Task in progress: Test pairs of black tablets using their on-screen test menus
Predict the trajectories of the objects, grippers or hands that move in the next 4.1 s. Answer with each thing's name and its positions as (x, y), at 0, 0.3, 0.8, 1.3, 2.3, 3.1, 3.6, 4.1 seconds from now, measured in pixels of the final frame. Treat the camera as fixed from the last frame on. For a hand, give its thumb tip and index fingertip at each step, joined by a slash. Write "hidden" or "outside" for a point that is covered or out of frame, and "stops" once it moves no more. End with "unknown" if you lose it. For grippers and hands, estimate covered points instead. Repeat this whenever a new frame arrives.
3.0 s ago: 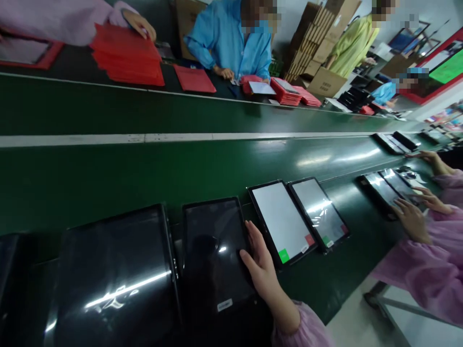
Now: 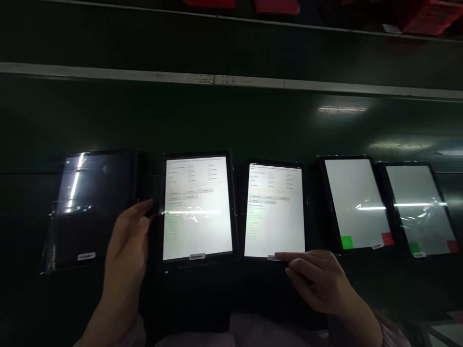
left hand: (151, 209)/(149, 200) (174, 224)/(143, 189) (180, 227)/(141, 192) (171, 241)/(144, 199) unknown
right hand: (289, 260)/(289, 278) (287, 257)/(287, 276) (293, 264)/(291, 279) (272, 270)/(273, 283) (259, 272)/(270, 285) (300, 212)/(286, 201) (294, 210)/(282, 201) (283, 220)/(270, 219)

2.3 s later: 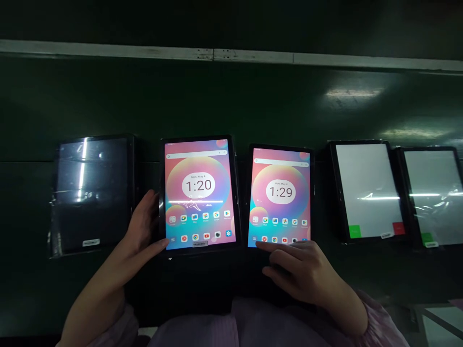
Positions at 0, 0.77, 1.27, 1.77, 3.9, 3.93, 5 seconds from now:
right hand: (265, 261)/(276, 274) (309, 200)/(294, 189) (303, 198)/(289, 189) (290, 209)/(276, 207) (272, 211)/(262, 209) (268, 211)/(258, 208) (309, 194)/(293, 189)

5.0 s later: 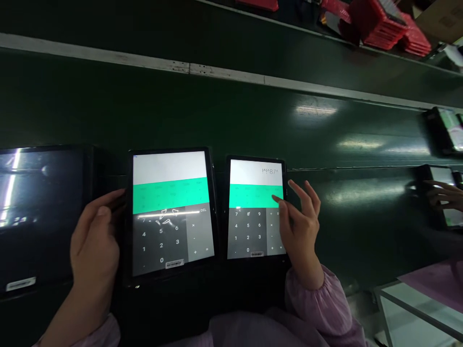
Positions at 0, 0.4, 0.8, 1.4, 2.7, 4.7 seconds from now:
left hand: (113, 203)/(127, 197) (117, 196)/(123, 184) (126, 198)/(130, 179) (133, 203)/(135, 178) (137, 208)/(131, 178) (120, 177)/(124, 163)
right hand: (281, 201)/(267, 197) (279, 202)/(264, 198) (192, 212)/(189, 205) (195, 199)/(189, 198) (196, 203)/(189, 190) (244, 206)/(236, 209)

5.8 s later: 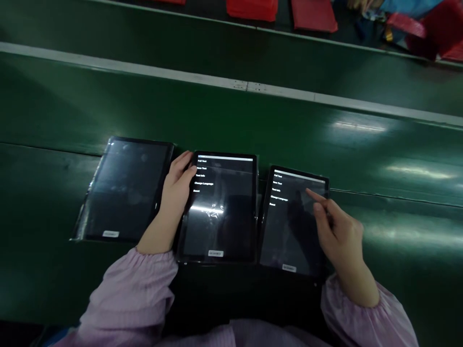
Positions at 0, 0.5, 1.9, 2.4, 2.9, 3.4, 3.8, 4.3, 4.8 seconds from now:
black tablet with white label: (294, 221) (294, 221) hidden hidden hidden (454, 264) stops
black tablet with white label: (220, 207) (220, 207) (329, 220) (390, 236) stops
black tablet with loose film: (126, 190) (126, 190) (126, 190) (126, 190) (137, 189) (261, 234) (258, 229) (252, 224) (250, 220)
left hand: (194, 167)/(195, 155) (195, 163)/(194, 154) (295, 216)/(287, 194) (234, 173)/(234, 157) (108, 186)/(100, 188) (226, 226)/(227, 213) (225, 221)/(227, 207) (218, 213)/(222, 201) (213, 207)/(220, 199)
right hand: (316, 202)/(303, 199) (315, 214)/(301, 213) unknown

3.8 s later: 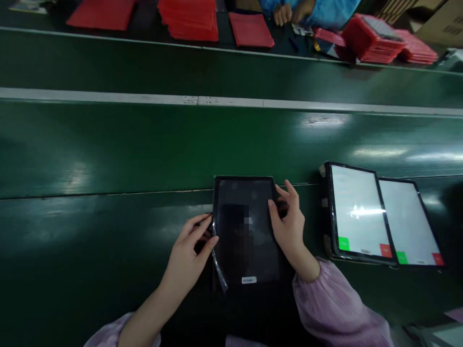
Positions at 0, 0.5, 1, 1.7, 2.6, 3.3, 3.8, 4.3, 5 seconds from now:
black tablet with loose film: (247, 231) (240, 228) (237, 225) (238, 224) stops
left hand: (213, 231)/(214, 217) (204, 226)/(208, 213) (199, 221)/(205, 212) (231, 233)/(205, 196) (207, 245)/(200, 204) (206, 248)/(203, 203) (211, 245)/(206, 205) (211, 244)/(208, 206) (210, 239)/(204, 204)
right hand: (271, 199)/(282, 178) (272, 202)/(279, 179) (252, 240)/(246, 245) (271, 231)/(266, 236) (240, 301)/(253, 310) (239, 284)/(248, 296) (232, 291)/(248, 304) (237, 281)/(236, 285) (260, 242)/(258, 258)

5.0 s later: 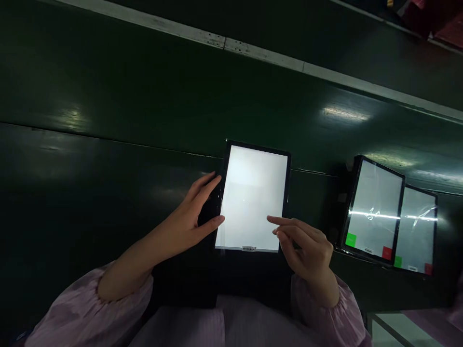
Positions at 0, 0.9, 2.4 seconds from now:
right hand: (279, 225)/(273, 239) (270, 233)/(264, 250) (264, 235)/(262, 244)

